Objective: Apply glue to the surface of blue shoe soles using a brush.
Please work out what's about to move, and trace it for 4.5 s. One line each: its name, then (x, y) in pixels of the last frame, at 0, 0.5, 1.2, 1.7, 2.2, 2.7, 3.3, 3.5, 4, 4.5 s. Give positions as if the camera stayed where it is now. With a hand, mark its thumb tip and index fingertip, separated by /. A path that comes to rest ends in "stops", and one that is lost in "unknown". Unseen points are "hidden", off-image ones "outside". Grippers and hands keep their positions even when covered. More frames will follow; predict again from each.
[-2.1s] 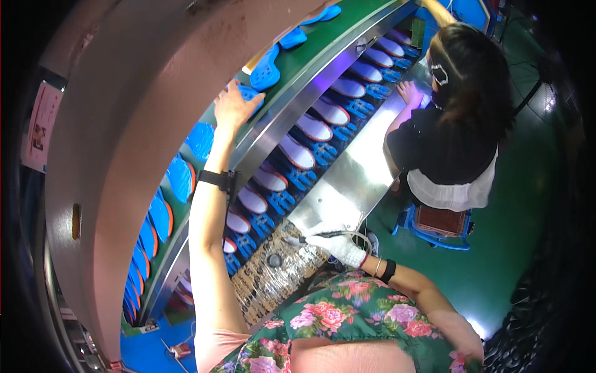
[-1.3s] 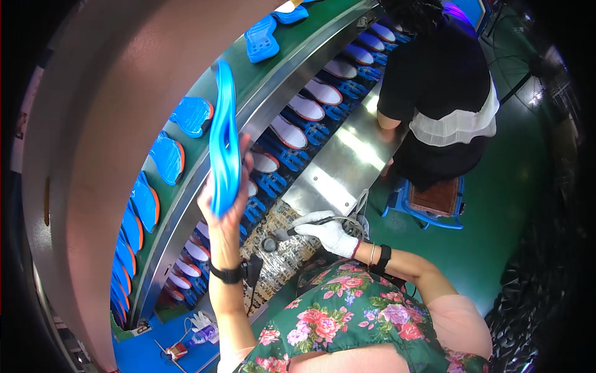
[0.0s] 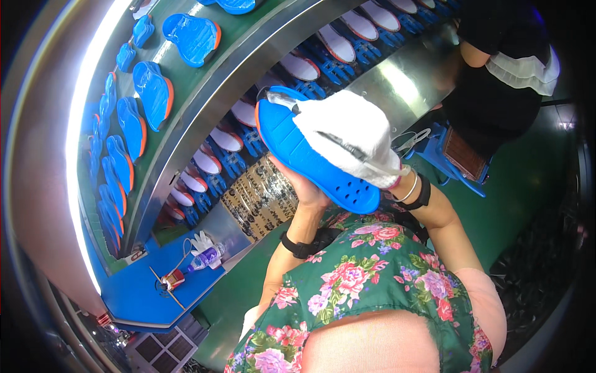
glue brush with black handle and hose: (300, 109) (304, 129) (321, 141) (343, 124) (355, 113) (352, 139) (344, 189) (336, 177) (364, 118) (372, 128)
blue shoe sole with orange trim: (307, 157) (312, 155) (308, 121) (314, 114) (306, 94) (296, 95) (305, 102) (315, 107) (326, 121) (333, 114)
left hand: (267, 158)/(293, 123) (271, 156)/(300, 123) (286, 127)/(323, 120) (286, 118)/(333, 116) (290, 91)/(338, 92) (249, 105)/(324, 88) (250, 83)/(325, 73) (262, 80)/(334, 83) (298, 105)/(339, 100) (288, 130)/(336, 114)
right hand: (319, 148)/(306, 130) (323, 163)/(309, 148) (342, 165)/(335, 150) (367, 155)/(359, 137) (363, 145)/(363, 131) (368, 159)/(367, 140) (360, 200)/(356, 194) (353, 198)/(340, 197) (379, 126)/(375, 116) (383, 144)/(382, 132)

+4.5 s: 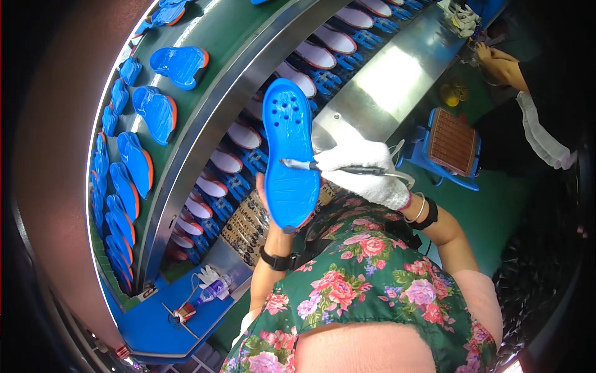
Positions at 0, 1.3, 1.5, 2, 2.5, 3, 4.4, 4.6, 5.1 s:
glue brush with black handle and hose: (314, 166) (293, 163) (299, 158) (304, 188) (308, 197) (318, 155) (362, 145) (372, 141) (344, 117)
blue shoe sole with orange trim: (290, 154) (270, 136) (266, 137) (264, 126) (288, 127) (294, 125) (204, 26) stops
blue shoe sole with orange trim: hidden hidden hidden hidden hidden hidden (236, 0) (219, 47) (328, 146)
left hand: (252, 176)/(293, 153) (257, 156)/(289, 120) (245, 153)/(290, 116) (231, 150)/(289, 112) (247, 131)/(307, 117) (259, 129)/(308, 118) outside (223, 49)/(239, 37) (277, 135)/(315, 110)
right hand: (328, 177)/(323, 168) (311, 186)/(301, 182) (318, 179)/(312, 170) (320, 199)/(312, 190) (329, 215)/(315, 214) (333, 160)/(326, 151) (373, 148)/(366, 142) (386, 140)/(380, 133) (362, 125)/(358, 113)

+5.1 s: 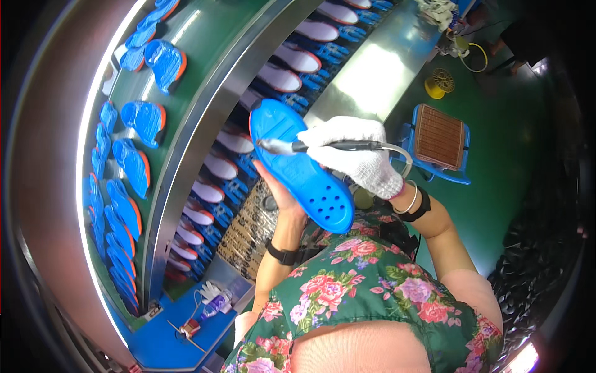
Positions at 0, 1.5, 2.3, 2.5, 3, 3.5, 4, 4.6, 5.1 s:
glue brush with black handle and hose: (299, 146) (294, 174) (308, 206) (310, 190) (321, 152) (333, 144) (318, 120) (309, 134) (316, 162)
blue shoe sole with orange trim: (300, 168) (259, 157) (284, 144) (293, 135) (285, 158) (300, 148) (312, 162) (282, 127) (283, 111)
left hand: (250, 164)/(284, 135) (220, 166)/(275, 134) (236, 125)/(299, 122) (241, 115)/(303, 117) (287, 157)/(299, 148) (266, 171)/(300, 144) (291, 170)/(313, 156) (261, 144)/(301, 114) (248, 129)/(303, 99)
right hand: (318, 151)/(312, 140) (315, 193)/(306, 182) (326, 221)/(316, 221) (326, 203)/(320, 199) (327, 163)/(319, 156) (343, 161)/(337, 152) (329, 150)/(320, 142) (328, 161)/(322, 153) (333, 172)/(327, 163)

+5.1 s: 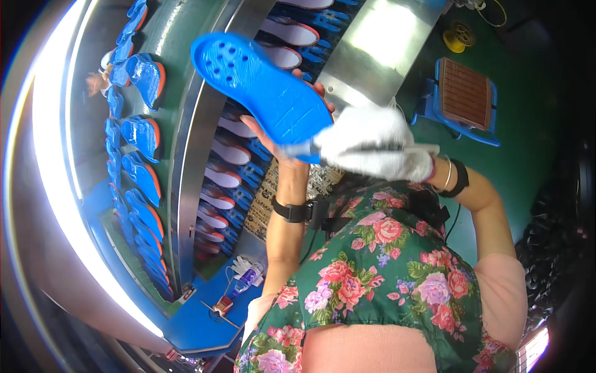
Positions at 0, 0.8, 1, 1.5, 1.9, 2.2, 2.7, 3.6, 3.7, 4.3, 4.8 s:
glue brush with black handle and hose: (315, 148) (308, 172) (304, 108) (347, 88) (347, 127) (349, 118) (372, 95) (362, 116) (362, 116) (343, 124) (289, 120)
blue shoe sole with orange trim: (266, 95) (280, 82) (285, 93) (171, 78) (163, 35) stops
blue shoe sole with orange trim: hidden hidden hidden outside outside outside outside outside outside (192, 93) (309, 149)
left hand: (237, 118)/(295, 71) (231, 100)/(295, 68) (248, 111)/(297, 90) (142, 120)/(177, 53) outside outside outside outside outside (194, 122)/(204, 95) (259, 160)/(308, 123)
right hand: (336, 158)/(328, 149) (329, 171)/(321, 165) (328, 113)/(319, 104) (364, 96)/(357, 88) (359, 130)/(352, 125) (360, 121)/(353, 116) (382, 98)/(376, 93) (370, 117)/(365, 112) (370, 118)/(364, 113) (356, 119)/(347, 115) (311, 121)/(297, 110)

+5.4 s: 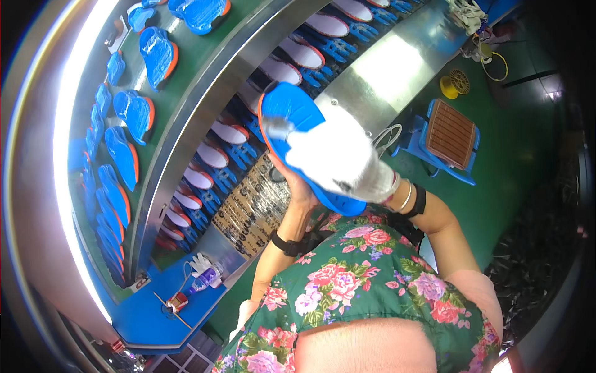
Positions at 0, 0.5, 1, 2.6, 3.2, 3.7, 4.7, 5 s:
glue brush with black handle and hose: (293, 136) (307, 124) (328, 133) (338, 153) (351, 110) (363, 118) (370, 78) (364, 94)
blue shoe sole with orange trim: (307, 149) (305, 156) (332, 132) (322, 90) (321, 118) (334, 108) (353, 98) (337, 87)
left hand: (265, 157)/(295, 132) (260, 154)/(300, 129) (272, 139)/(333, 123) (256, 73)/(329, 74) (297, 111)/(324, 109) (284, 115)/(326, 112) (316, 111)/(360, 101) (310, 99)/(342, 89)
right hand: (309, 162)/(297, 156) (326, 153)/(319, 138) (334, 165)/(325, 152) (349, 177)/(342, 172) (363, 124)/(360, 114) (372, 135)/(371, 125) (383, 97)/(382, 85) (379, 114)/(376, 105)

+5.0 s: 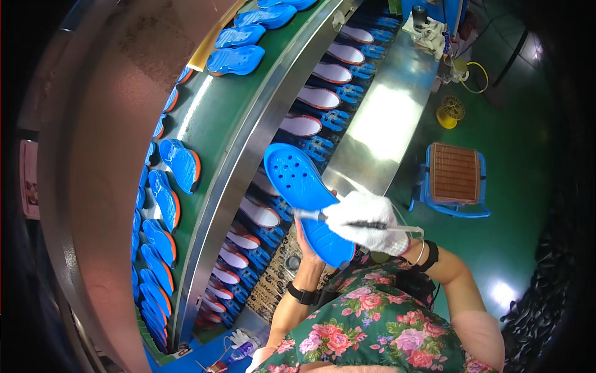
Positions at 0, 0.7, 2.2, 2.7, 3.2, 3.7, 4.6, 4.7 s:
glue brush with black handle and hose: (322, 216) (326, 217) (327, 219) (352, 198) (349, 221) (342, 230) (338, 245) (336, 244)
blue shoe sole with orange trim: (309, 203) (292, 183) (307, 191) (233, 182) (214, 93) stops
blue shoe sole with orange trim: (235, 61) (235, 61) (235, 61) (235, 61) (235, 61) (210, 45) (252, 246) (261, 247)
left hand: (292, 215)/(322, 193) (273, 193)/(312, 161) (275, 202)/(315, 185) (209, 220)/(248, 158) (236, 79)/(242, 70) (216, 56)/(206, 51) (262, 260)/(256, 234) (273, 263)/(269, 237)
right hand: (341, 229)/(334, 224) (345, 230)/(339, 224) (341, 222)/(336, 216) (366, 202)/(362, 195) (358, 220)/(353, 217) (351, 229)/(345, 225) (349, 238)/(339, 236) (347, 236)/(337, 234)

